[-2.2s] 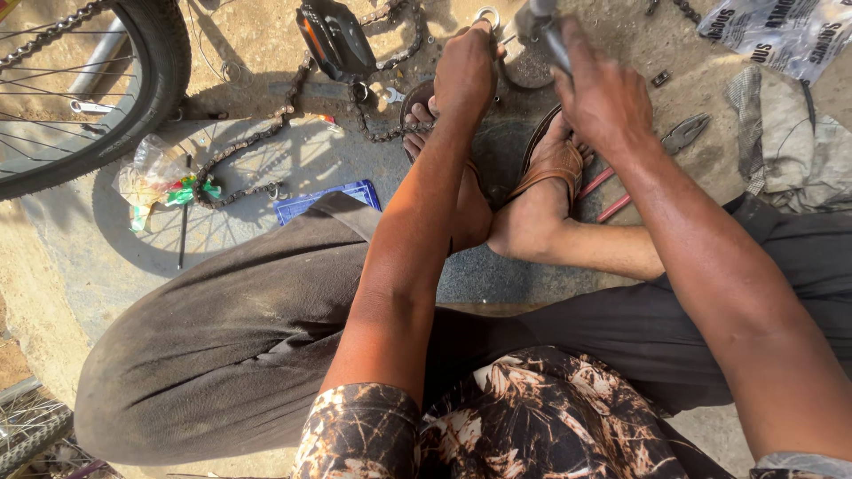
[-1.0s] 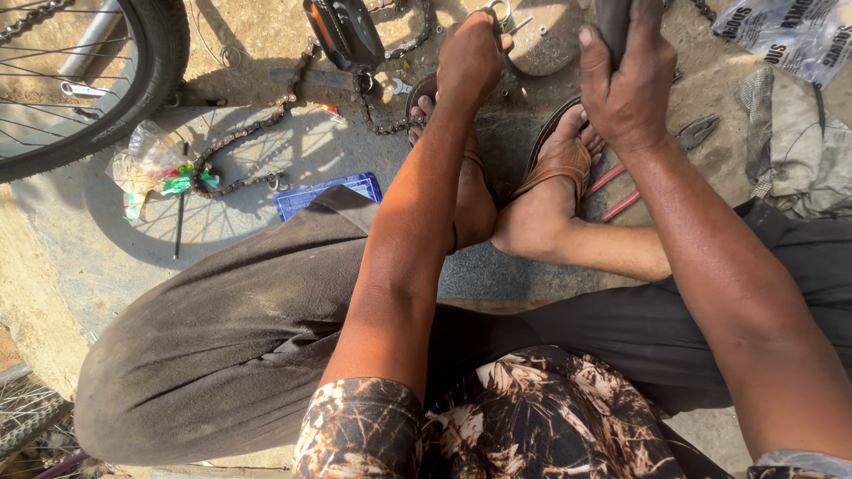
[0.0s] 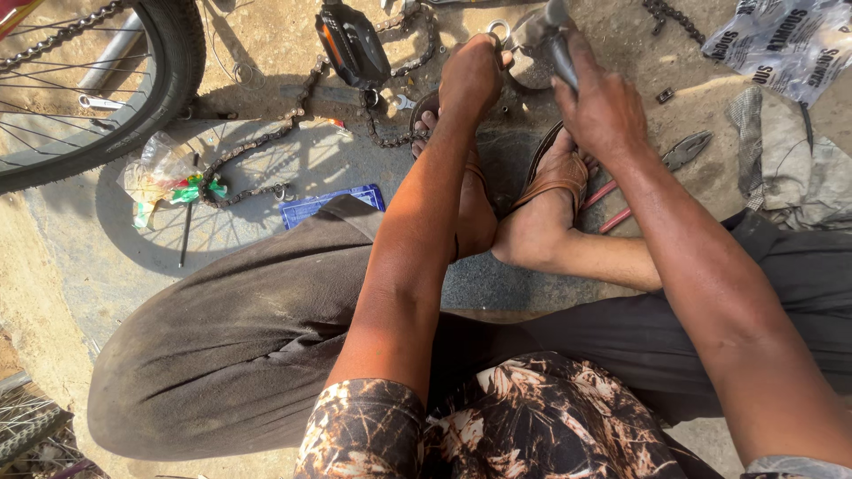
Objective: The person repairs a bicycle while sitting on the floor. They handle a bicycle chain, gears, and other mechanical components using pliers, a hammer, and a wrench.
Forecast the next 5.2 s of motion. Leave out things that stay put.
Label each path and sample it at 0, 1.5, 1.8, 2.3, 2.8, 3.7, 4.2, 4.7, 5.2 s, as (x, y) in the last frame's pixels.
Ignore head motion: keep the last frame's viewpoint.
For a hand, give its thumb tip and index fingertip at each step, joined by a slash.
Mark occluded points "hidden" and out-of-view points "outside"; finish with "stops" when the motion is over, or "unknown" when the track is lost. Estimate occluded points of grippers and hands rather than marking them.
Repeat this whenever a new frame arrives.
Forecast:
steel hammer: (559, 53) (666, 92) stops
thin metal punch: hidden (481, 60) (485, 59) (500, 48) (517, 33) (517, 49) (499, 16) (528, 16) (530, 18)
left hand: (509, 51)/(496, 58) (473, 86)/(459, 68) (477, 87)/(474, 72) (498, 77)/(484, 53) (506, 55)/(491, 42) (509, 67)/(493, 52) (494, 30)/(492, 24) (534, 26)/(534, 13) (544, 39)/(539, 20)
right hand: (559, 76)/(585, 19) (514, 75)/(516, 48) (513, 67)/(506, 41) (538, 74)/(545, 52) (517, 114)/(520, 117) (545, 69)/(549, 40) (542, 69)/(549, 51) stops

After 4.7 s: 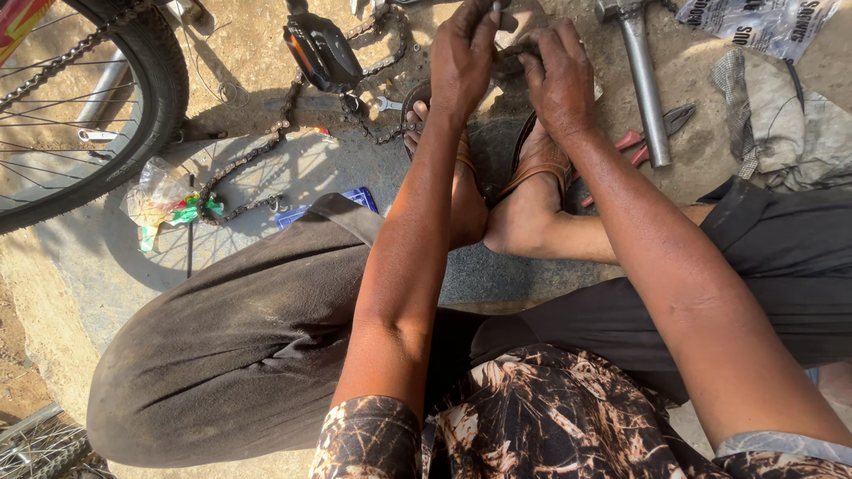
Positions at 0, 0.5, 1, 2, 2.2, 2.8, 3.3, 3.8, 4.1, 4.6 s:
steel hammer: (639, 69) (639, 69) (639, 69) (590, 43) (539, 39) (540, 44) (564, 44) (563, 50) (580, 105) (580, 105)
loose bicycle chain: (375, 138) (376, 141) (376, 142) (371, 144) (368, 141) (370, 138) (365, 129) (367, 132) (369, 130) (382, 121)
left hand: (503, 17)/(503, 4) (515, 29)/(508, 11) (517, 34)/(507, 5) (515, 48)/(514, 26) (509, 51)/(516, 25) (510, 48)/(517, 16) (507, 39)/(511, 13) (512, 31)/(509, 16) (520, 34)/(513, 21) outside/(496, 6)
right hand: (523, 59)/(528, 38) (521, 58)/(526, 41) (520, 60)/(525, 42) (591, 65)/(602, 15) (576, 85)/(557, 29) (566, 81)/(569, 18) (569, 77)/(580, 8) (562, 74)/(574, 16) (520, 61)/(521, 24) (524, 34)/(526, 9)

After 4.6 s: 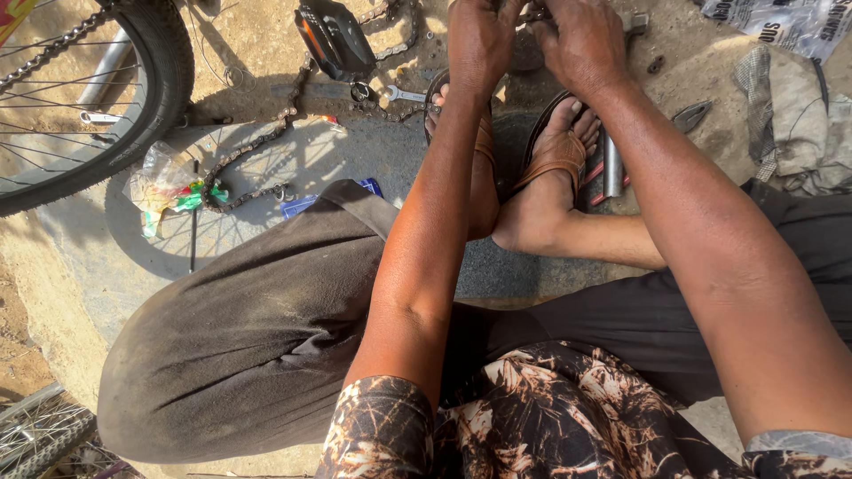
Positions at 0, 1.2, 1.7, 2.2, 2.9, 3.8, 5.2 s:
steel hammer: (614, 120) (600, 96) (620, 21) (615, 26) (607, 34) (613, 78) (600, 141)
left hand: outside (522, 9)/(523, 1) (522, 16)/outside (521, 17)/(526, 3) (526, 20)/(530, 2) (511, 6)/outside outside
right hand: (541, 29)/(545, 3) (585, 40)/(636, 0) (597, 28)/(620, 3) unknown

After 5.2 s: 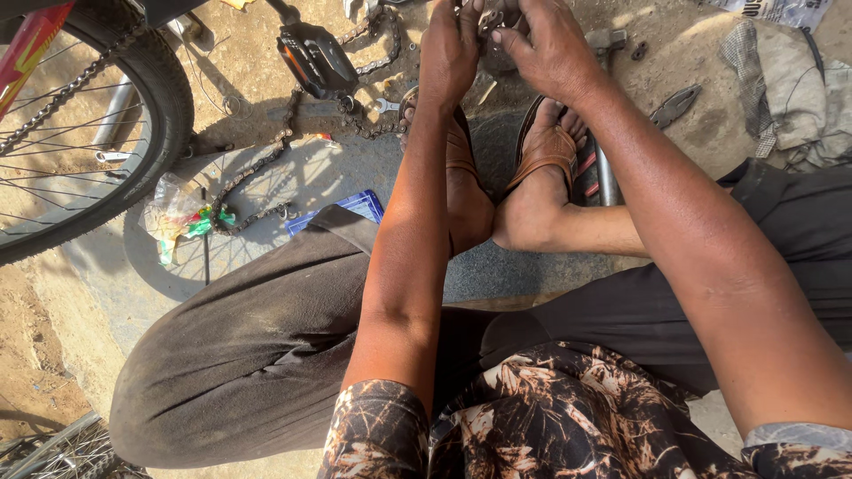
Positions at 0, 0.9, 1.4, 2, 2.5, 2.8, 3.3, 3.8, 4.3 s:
loose bicycle chain: (370, 133) (367, 133) (364, 133) (375, 136) (356, 105) (382, 126) (384, 117) (361, 138) (365, 137)
left hand: (473, 2)/(471, 5) (484, 18)/(469, 15) outside outside outside (492, 43)/(491, 41) (492, 30)/(483, 36) (458, 32)/(459, 46) (463, 35)/(460, 50)
right hand: (500, 35)/(506, 1) (508, 51)/(505, 17) (505, 54)/(505, 29) (476, 62)/(478, 40) (480, 53)/(479, 33) (514, 59)/(525, 52) (527, 48)/(540, 43) (497, 36)/(496, 5) (499, 42)/(503, 16)

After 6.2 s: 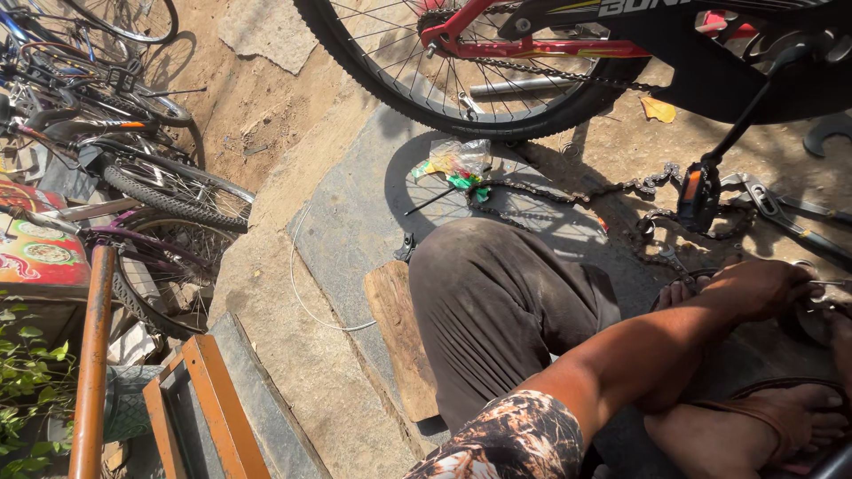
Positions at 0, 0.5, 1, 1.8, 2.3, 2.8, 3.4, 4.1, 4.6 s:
left hand: (822, 291)/(818, 284) (821, 283)/(819, 272) (816, 268)/(808, 262) (828, 271)/(803, 273) (837, 275)/(826, 270) outside/(839, 259) outside outside/(851, 255) outside
right hand: (815, 323)/(832, 319) outside outside outside outside (833, 316)/(850, 309) outside (843, 308)/outside (838, 307)/outside

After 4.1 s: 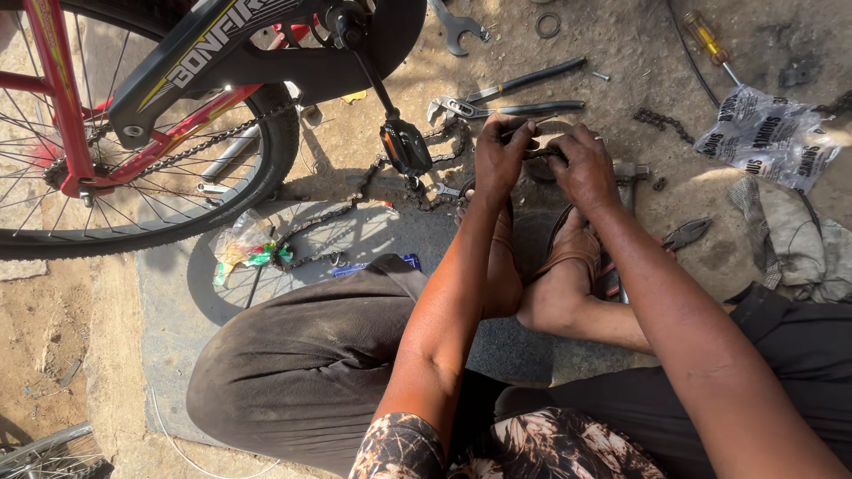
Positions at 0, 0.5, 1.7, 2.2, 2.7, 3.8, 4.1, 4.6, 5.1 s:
steel hammer: (624, 220) (624, 220) (624, 220) (621, 211) (548, 150) hidden hidden hidden (720, 184)
loose bicycle chain: (426, 205) (423, 205) (420, 203) (417, 207) (419, 203) (442, 199) (438, 192) (449, 191) (439, 194)
red-handled pliers: (662, 247) (662, 247) (662, 247) (662, 247) (662, 247) (662, 247) (626, 264) (615, 240) (602, 210)
left hand: (531, 123)/(525, 123) (543, 130)/(538, 122) (545, 141)/(552, 120) (544, 147)/(552, 130) (537, 150)/(548, 123) (569, 144)/(579, 119) (564, 140)/(559, 113) (581, 138)/(568, 128) (578, 126)/(580, 118)
right hand: (551, 159)/(552, 142) (549, 160)/(551, 144) (592, 162)/(620, 146) (613, 159)/(651, 123) (562, 156)/(551, 106) (625, 194)/(634, 174) (650, 222)/(658, 204) (621, 231)/(625, 214) (593, 225)/(595, 205)

